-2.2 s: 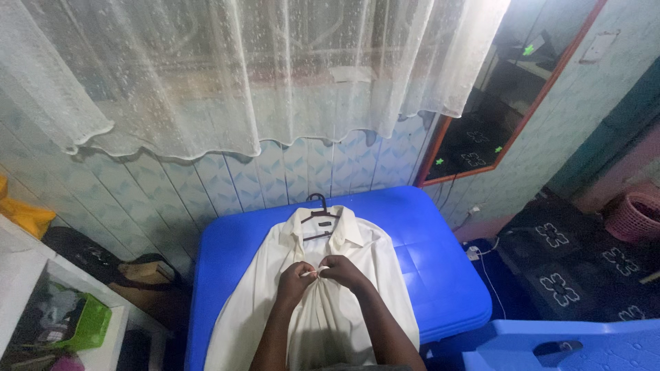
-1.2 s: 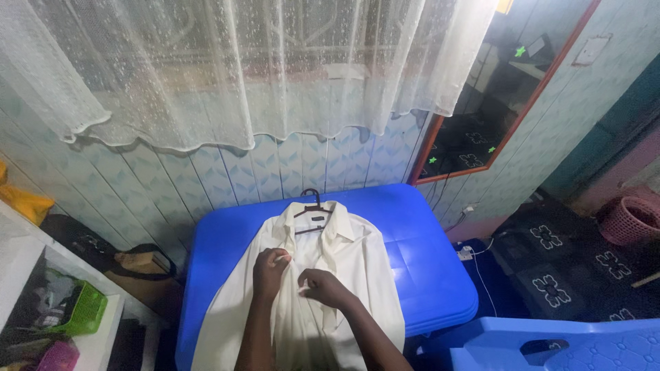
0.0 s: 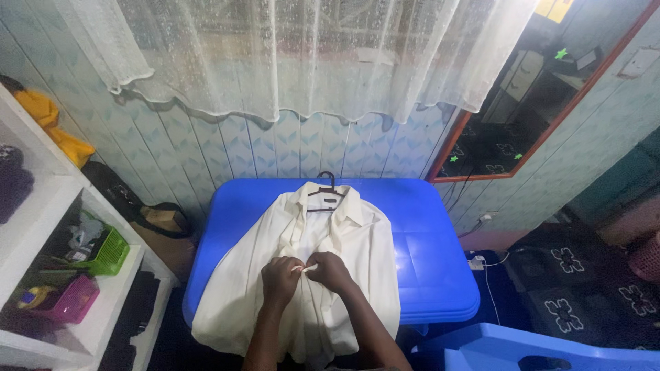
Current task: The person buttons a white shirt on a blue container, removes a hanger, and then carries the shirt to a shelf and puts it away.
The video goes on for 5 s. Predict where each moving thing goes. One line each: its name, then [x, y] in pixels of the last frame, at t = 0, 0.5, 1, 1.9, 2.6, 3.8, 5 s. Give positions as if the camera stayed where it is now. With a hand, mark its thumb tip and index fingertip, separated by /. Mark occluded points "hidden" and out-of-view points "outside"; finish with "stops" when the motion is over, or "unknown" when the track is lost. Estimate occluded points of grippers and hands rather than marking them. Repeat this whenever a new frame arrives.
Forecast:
white button-up shirt: [303, 270] [304, 271] [300, 272] [299, 276] [291, 276] [299, 279] [299, 277]
left hand: [301, 268]/[300, 266] [304, 270]/[303, 267] [301, 273]/[298, 270] [285, 266]/[283, 264] [268, 245]/[266, 243] [301, 273]/[298, 270] [290, 260]/[291, 260]

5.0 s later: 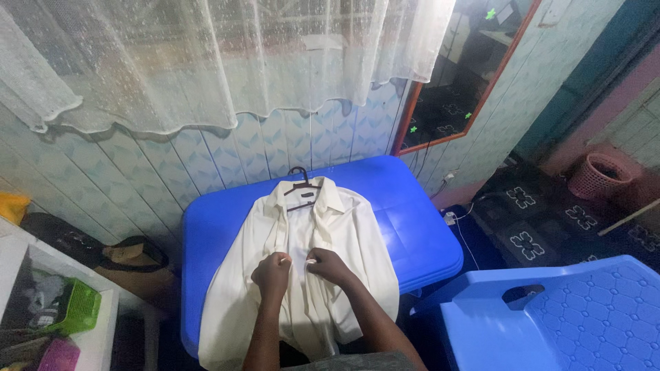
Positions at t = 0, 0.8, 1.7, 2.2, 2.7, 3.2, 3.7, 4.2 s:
white button-up shirt: [299, 274] [301, 276] [305, 271] [306, 269] [311, 264] [311, 260] [308, 251] [311, 237]
left hand: [286, 259]/[287, 259] [246, 244]/[239, 236] [286, 278]/[273, 261] [279, 270]/[264, 255] [281, 258]/[258, 251] [280, 250]/[259, 249] [293, 224]/[273, 212] [298, 210]/[290, 194]
right hand: [309, 268]/[311, 264] [318, 272]/[319, 266] [331, 275]/[338, 254] [344, 263]/[353, 246] [348, 246]/[364, 234] [349, 235]/[360, 228] [335, 221]/[347, 210] [326, 211]/[341, 197]

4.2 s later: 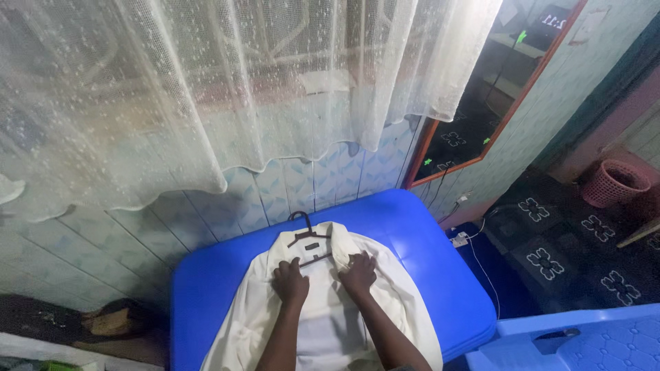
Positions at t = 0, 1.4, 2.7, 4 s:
white button-up shirt: [324, 307] [320, 314] [322, 342] [323, 330]
dark plastic clothes hanger: [306, 238] [308, 262] [305, 239] [343, 266]
left hand: [307, 276]/[298, 257] [291, 285]/[281, 284] [278, 284]/[273, 285] [299, 296]/[306, 286]
right hand: [338, 272]/[354, 253] [362, 254]/[360, 252] [348, 288]/[352, 283] [344, 269]/[334, 271]

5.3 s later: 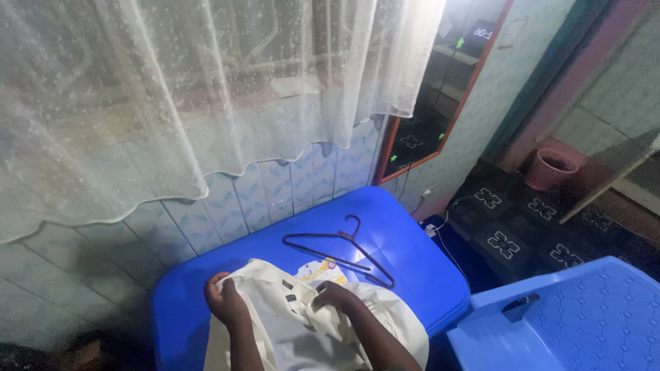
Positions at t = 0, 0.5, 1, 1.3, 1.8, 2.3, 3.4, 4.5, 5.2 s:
white button-up shirt: [304, 327] [312, 328] outside outside outside outside outside outside outside
left hand: [228, 282]/[226, 277] [260, 275]/[257, 272] [262, 343]/[258, 338] outside outside outside outside outside outside
right hand: [311, 301]/[311, 292] [337, 295]/[334, 282] [373, 339]/[365, 321] [345, 364]/[336, 347] [268, 363]/[260, 351] [234, 358]/[225, 348] outside/[246, 363] outside outside

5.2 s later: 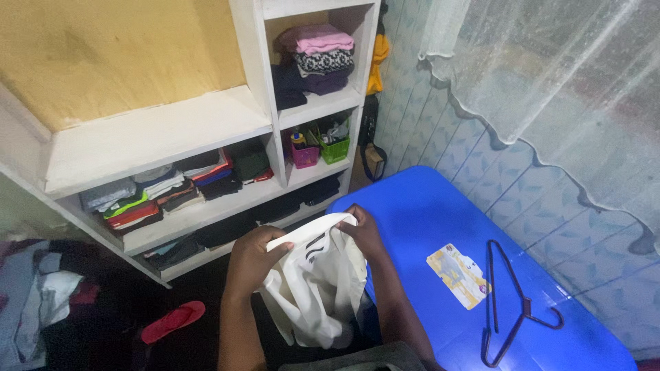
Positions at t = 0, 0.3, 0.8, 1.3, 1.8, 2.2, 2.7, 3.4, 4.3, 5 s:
white button-up shirt: [315, 283] [310, 287] [303, 290] [302, 289] [308, 291] [305, 291] [306, 291] [312, 282] stops
left hand: [293, 248]/[287, 239] [288, 252]/[281, 245] [290, 254]/[282, 245] [288, 257]/[280, 250] [292, 258]/[285, 253] [292, 258]/[284, 251] [286, 267]/[279, 262] [295, 256]/[288, 250] [297, 262]/[290, 255] [294, 264]/[286, 256]
right hand: [338, 224]/[342, 220] [331, 226]/[337, 222] [328, 229]/[334, 226] [323, 230]/[329, 225] [325, 230]/[330, 227] [326, 231]/[330, 227] [324, 233]/[329, 228] [328, 230]/[334, 224] [331, 232]/[337, 229] [327, 236]/[333, 232]

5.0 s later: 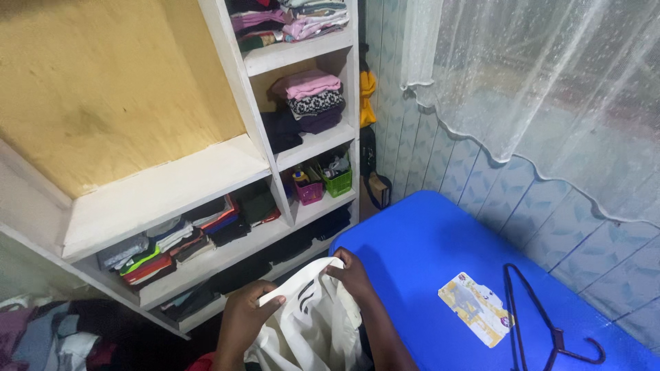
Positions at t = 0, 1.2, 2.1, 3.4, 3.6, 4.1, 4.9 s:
white button-up shirt: [307, 318] [301, 313] [292, 316] [289, 314] [289, 312] [286, 315] [280, 320]
left hand: [285, 298]/[278, 291] [263, 281]/[254, 272] [233, 276]/[225, 273] [231, 279]/[223, 276] [232, 280]/[225, 278] [229, 284]/[224, 284] [222, 294]/[216, 292]
right hand: [324, 269]/[330, 264] [330, 251]/[341, 245] [312, 255]/[326, 243] [315, 254]/[325, 245] [313, 254]/[324, 245] [309, 255]/[319, 246] [304, 261]/[315, 252]

